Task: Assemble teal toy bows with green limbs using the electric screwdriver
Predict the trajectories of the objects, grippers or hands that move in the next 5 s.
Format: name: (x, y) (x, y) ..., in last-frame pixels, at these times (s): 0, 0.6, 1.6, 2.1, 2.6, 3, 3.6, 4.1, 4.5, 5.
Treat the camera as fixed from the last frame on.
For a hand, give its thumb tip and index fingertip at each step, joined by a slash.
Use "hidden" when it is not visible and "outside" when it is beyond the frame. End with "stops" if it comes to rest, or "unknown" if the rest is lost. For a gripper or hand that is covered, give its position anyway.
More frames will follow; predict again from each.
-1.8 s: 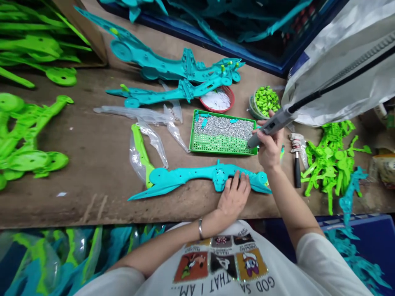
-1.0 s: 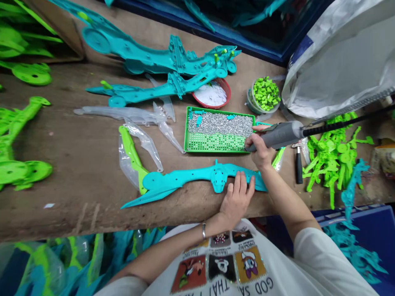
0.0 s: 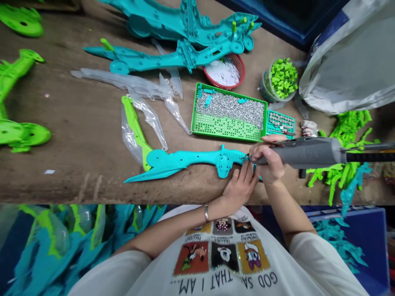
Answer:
grey electric screwdriver: (299, 153) (305, 155) (286, 144) (291, 123) (291, 123) (299, 150) (305, 141) (293, 122) (292, 119) (316, 160)
right hand: (266, 148)/(262, 148) (272, 149)/(266, 157) (258, 148)/(256, 140) (264, 118)/(262, 124) (265, 118)/(262, 130) (261, 149)/(260, 151) (265, 140)/(261, 136) (264, 118)/(263, 122) (265, 116)/(264, 115) (282, 156)/(278, 161)

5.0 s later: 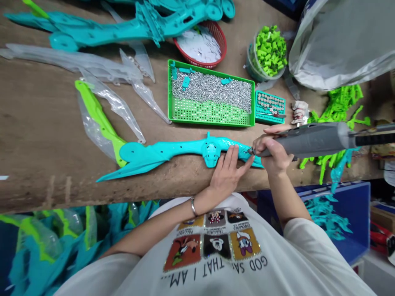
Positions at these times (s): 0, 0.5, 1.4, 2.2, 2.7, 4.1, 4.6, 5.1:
grey electric screwdriver: (304, 141) (301, 127) (318, 105) (307, 133) (278, 99) (230, 127) (267, 97) (261, 98)
left hand: (240, 169)/(255, 156) (241, 169)/(254, 156) (240, 169)/(254, 156) (240, 170)/(255, 157) (241, 169)/(254, 156) (240, 171)/(247, 160) (240, 170)/(251, 157) (240, 171)/(250, 157)
right hand: (268, 140)/(265, 146) (262, 131)/(260, 124) (279, 100)/(271, 110) (273, 142)/(271, 134) (245, 94)/(245, 102) (190, 145)/(198, 139) (235, 95)/(237, 102) (230, 98)/(234, 95)

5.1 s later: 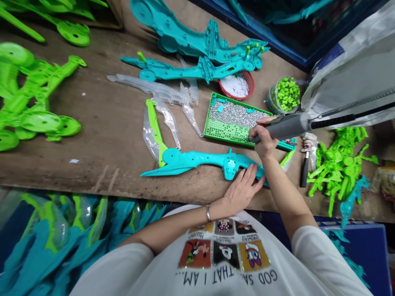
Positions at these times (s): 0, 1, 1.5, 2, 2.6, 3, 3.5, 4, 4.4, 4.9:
grey electric screwdriver: (282, 129) (304, 156) (282, 176) (284, 172) (311, 136) (283, 126) (279, 124) (245, 148) (218, 139) (261, 119)
teal toy bow with green limbs: (224, 162) (224, 162) (224, 162) (224, 162) (226, 161) (241, 161) (241, 161) (224, 160) (243, 161) (237, 161)
right hand: (258, 125)/(260, 123) (268, 153)/(266, 148) (245, 175)/(247, 168) (245, 175)/(246, 160) (282, 127)/(282, 126) (258, 121)/(262, 118) (254, 121)/(256, 120) (203, 153)/(207, 142) (179, 148)/(184, 146) (222, 120)/(224, 121)

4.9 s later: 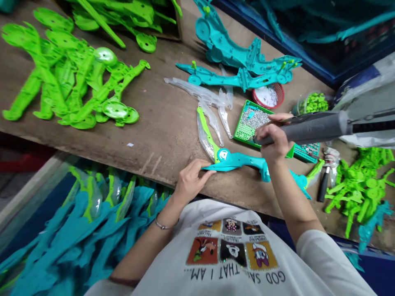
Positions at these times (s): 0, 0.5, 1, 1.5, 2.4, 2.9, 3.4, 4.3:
grey electric screwdriver: (305, 129) (293, 130) (306, 149) (275, 151) (294, 128) (309, 156) (304, 148) (346, 147)
right hand: (268, 126)/(266, 127) (268, 125)/(269, 124) (273, 144)/(272, 137) (242, 156)/(245, 153) (271, 123)/(271, 121) (277, 150)/(276, 144) (283, 147)/(280, 139) (313, 142)/(314, 138)

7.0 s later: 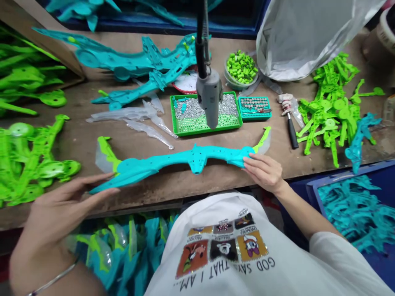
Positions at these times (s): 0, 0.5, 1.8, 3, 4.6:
teal toy bow with green limbs: (194, 157) (204, 161) (196, 159) stops
right hand: (247, 169)/(243, 169) (259, 166)/(262, 156) (226, 159)/(220, 151) (199, 88)/(195, 87) (241, 109)/(238, 113)

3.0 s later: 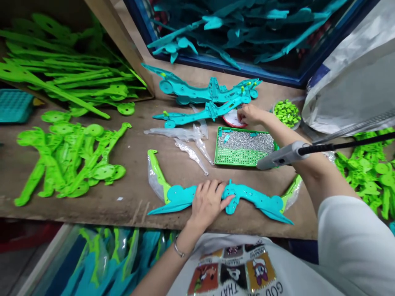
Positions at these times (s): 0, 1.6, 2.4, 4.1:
teal toy bow with green limbs: (230, 194) (231, 192) (241, 198) (228, 251)
black-handled hammer with wrapped head: (329, 175) (329, 175) (329, 175) (337, 232)
left hand: (232, 195)/(226, 184) (235, 201)/(227, 180) (250, 219)/(240, 185) (234, 272)/(235, 234)
right hand: (244, 122)/(240, 120) (286, 156)/(282, 157) (271, 197)/(270, 200) (350, 263)/(341, 240)

